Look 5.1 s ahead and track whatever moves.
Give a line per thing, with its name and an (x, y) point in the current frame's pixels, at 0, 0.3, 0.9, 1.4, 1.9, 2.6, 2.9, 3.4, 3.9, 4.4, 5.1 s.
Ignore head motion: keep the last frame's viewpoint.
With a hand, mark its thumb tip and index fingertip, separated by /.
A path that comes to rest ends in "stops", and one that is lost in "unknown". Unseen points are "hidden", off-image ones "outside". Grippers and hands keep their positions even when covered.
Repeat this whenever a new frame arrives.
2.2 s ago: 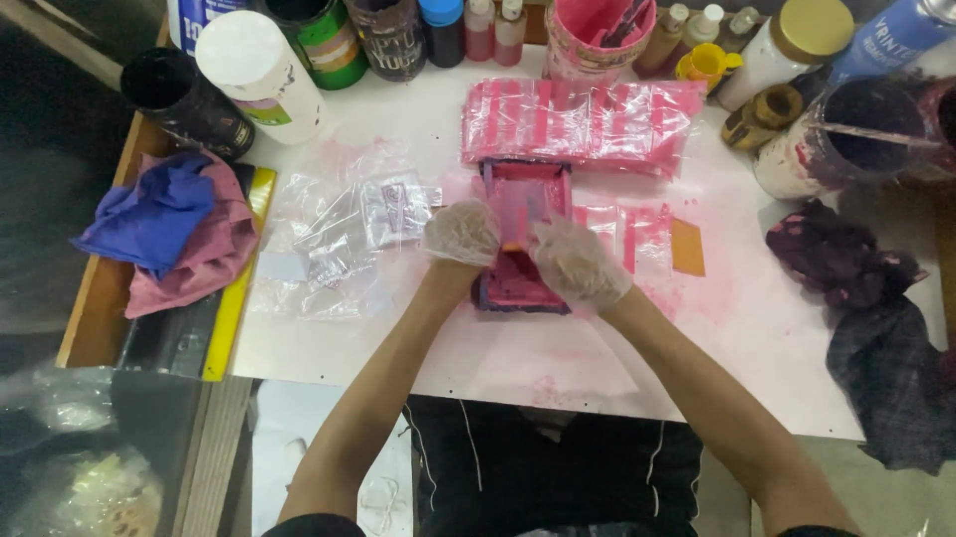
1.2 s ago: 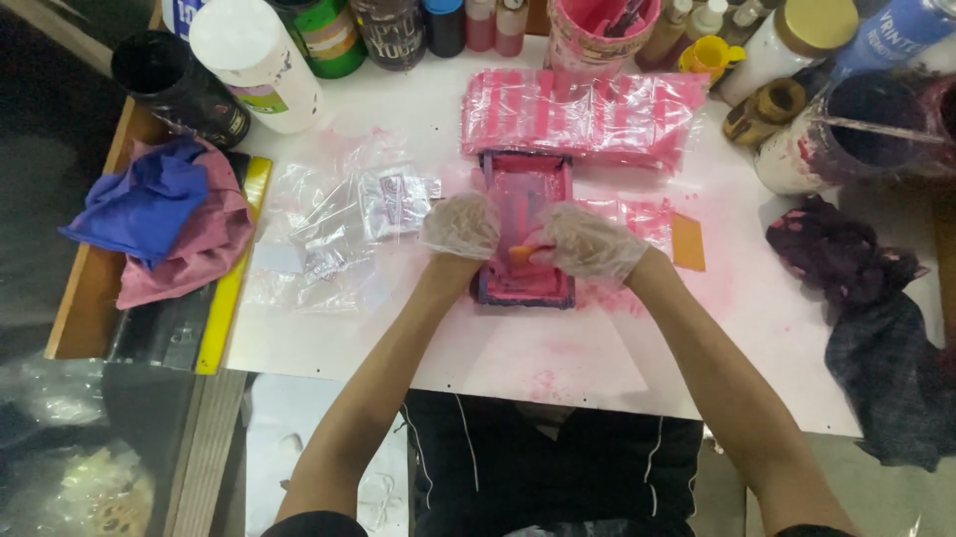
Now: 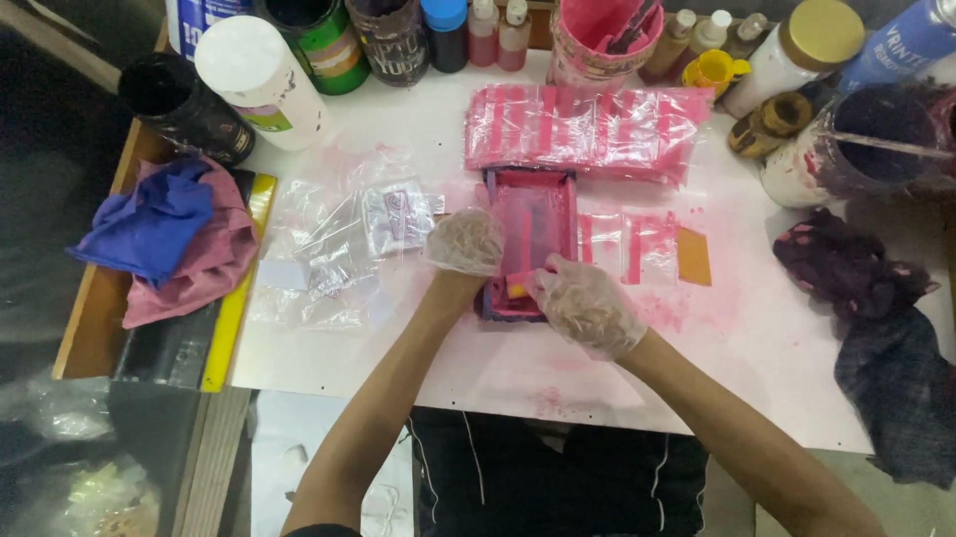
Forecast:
small orange squeegee: (520, 286) (518, 235) (521, 277) (520, 276) (518, 207) (519, 295) (524, 218) (522, 237) (521, 193) (517, 267) (522, 245)
left hand: (498, 232)/(485, 219) (492, 236)/(485, 230) (495, 231)/(487, 229) (497, 232)/(490, 229) (499, 231)/(491, 229) (499, 233)/(493, 223) (497, 235)/(491, 221) (496, 234)/(492, 214) (494, 232)/(491, 206) (492, 239)/(489, 205) (491, 241)/(487, 198)
right hand: (542, 290)/(528, 281) (528, 241)/(531, 236) (543, 286)/(556, 298) (535, 280)/(543, 293) (539, 220)/(538, 199) (545, 311)/(533, 294) (527, 230)/(541, 227) (518, 251)/(525, 238) (522, 225)/(529, 218) (537, 283)/(529, 273) (530, 260)/(533, 255)

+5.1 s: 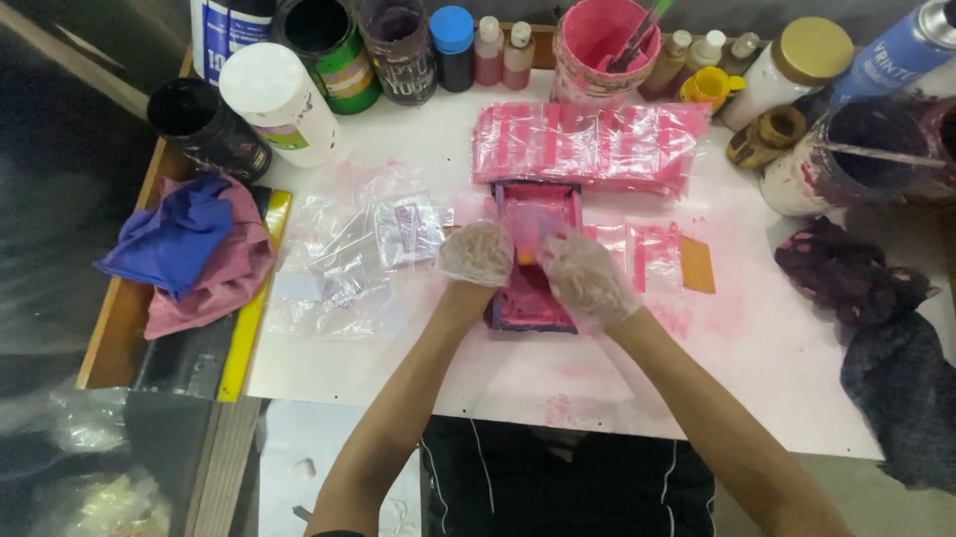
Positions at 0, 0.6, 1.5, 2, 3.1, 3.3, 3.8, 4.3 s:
pink-inked screen printing frame: (535, 257) (539, 256) (535, 258) (532, 257) (473, 233) (467, 227) (450, 224) (466, 229)
small orange squeegee: (529, 257) (543, 194) (538, 191) (538, 191) (464, 156) (455, 151) (436, 148) (454, 153)
clear plastic sheet with pink stripes: (621, 254) (621, 254) (621, 254) (621, 254) (609, 257) (609, 256) (635, 250) (653, 256)
left hand: (500, 252)/(495, 210) (496, 254)/(490, 204) (504, 253)/(486, 249) (506, 236)/(485, 221) (435, 213)/(424, 197) (431, 210)/(419, 192) (421, 208)/(409, 195) (432, 210)/(419, 193)
right hand: (537, 271)/(540, 266) (554, 202)/(553, 192) (726, 207)/(682, 177) (719, 216)/(677, 185) (679, 229)/(685, 222) (671, 237)/(676, 236) (686, 235)/(688, 224) (756, 216)/(749, 211)

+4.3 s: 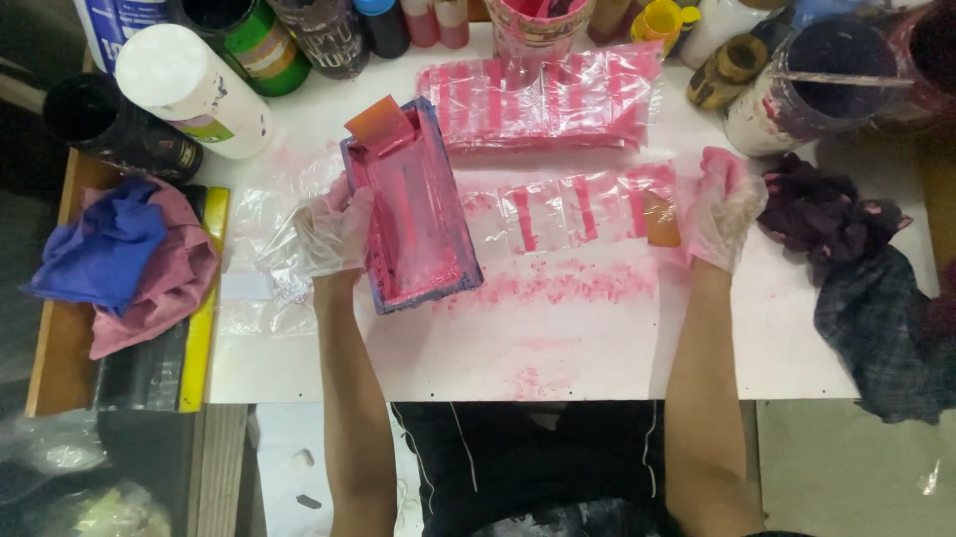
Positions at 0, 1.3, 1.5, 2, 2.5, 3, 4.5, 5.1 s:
pink-inked screen printing frame: (411, 206) (546, 168) (583, 124) (491, 222) (487, 240) (489, 231) (485, 227) (485, 224)
small orange squeegee: (379, 125) (559, 92) (631, 28) (484, 163) (477, 187) (477, 175) (464, 164) (476, 221)
left hand: (369, 190)/(356, 172) (490, 142)/(467, 122) (517, 103)/(493, 98) (466, 197)/(443, 200) (458, 214)/(434, 200) (462, 215)/(437, 197) (459, 222)/(432, 199) (456, 222)/(430, 200)
right hand: (717, 159)/(711, 154) (575, 95)/(581, 84) (649, 39)/(659, 71) (496, 169)/(499, 161) (488, 191)/(489, 184) (490, 178)/(490, 173) (481, 166)/(484, 165) (491, 228)/(490, 222)

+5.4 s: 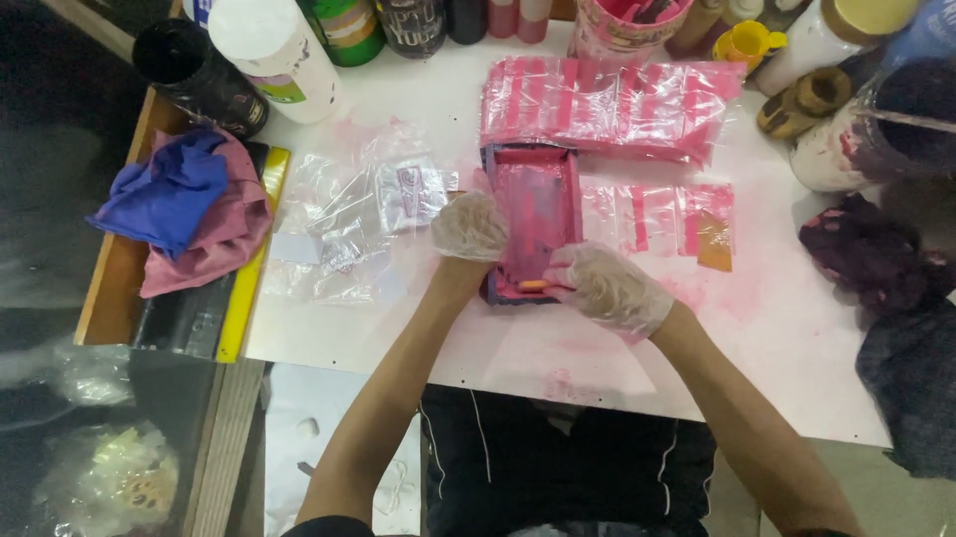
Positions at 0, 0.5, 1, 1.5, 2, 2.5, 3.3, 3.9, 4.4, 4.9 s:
small orange squeegee: (533, 283) (527, 210) (532, 256) (533, 255) (529, 208) (523, 283) (520, 189) (528, 241) (527, 220) (526, 232)
right hand: (554, 294)/(544, 283) (538, 218)/(532, 211) (547, 268)/(541, 258) (545, 264)/(549, 255) (536, 216)/(539, 206) (540, 291)/(536, 281) (528, 200)/(534, 198) (541, 249)/(559, 255) (550, 229)/(544, 221) (541, 238)/(550, 246)

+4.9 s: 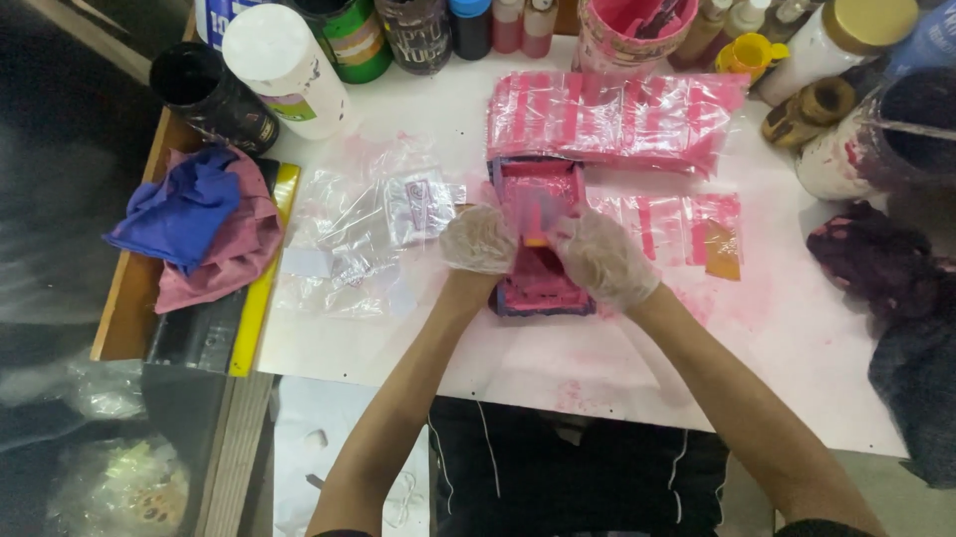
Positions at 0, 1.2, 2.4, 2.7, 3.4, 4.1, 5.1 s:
small orange squeegee: (536, 239) (530, 182) (531, 203) (542, 282) (532, 194) (541, 254) (562, 215)
right hand: (551, 244)/(560, 252) (531, 188)/(547, 191) (550, 206)/(556, 212) (566, 292)/(565, 288) (558, 219)/(552, 205) (553, 254)/(550, 238) (589, 215)/(580, 208)

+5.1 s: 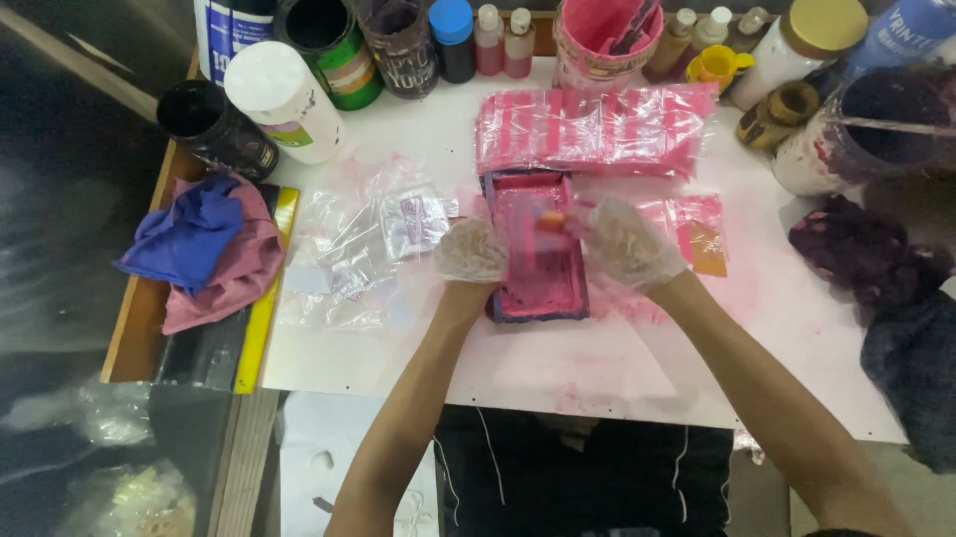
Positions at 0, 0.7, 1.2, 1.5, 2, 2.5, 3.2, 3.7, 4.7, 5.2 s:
pink-inked screen printing frame: (535, 245) (536, 245) (533, 247) (532, 247) (489, 245) (511, 305) (591, 348) stops
small orange squeegee: (551, 221) (531, 180) (531, 180) (531, 180) (475, 169) (545, 225) (669, 339) stops
clear plastic sheet with pink stripes: (662, 224) (662, 224) (662, 224) (662, 224) (662, 224) (662, 224) (623, 246) (614, 238) (606, 228) (601, 215)
left hand: (501, 238)/(492, 244) (501, 220)/(486, 213) (506, 233)/(485, 205) (510, 237)/(486, 227) (456, 223)/(440, 216) (504, 277)/(501, 254) (615, 322)/(621, 297) (531, 205)/(514, 223) (507, 217)/(503, 209) (487, 195)/(489, 170)
right hand: (577, 219)/(568, 213) (563, 165)/(573, 155) (656, 196)/(605, 158) (654, 205)/(604, 152) (652, 203)/(607, 151) (718, 180)/(636, 156) (742, 156)/(697, 154) (723, 178)/(725, 169) (697, 195)/(701, 183) (705, 185)/(717, 170)

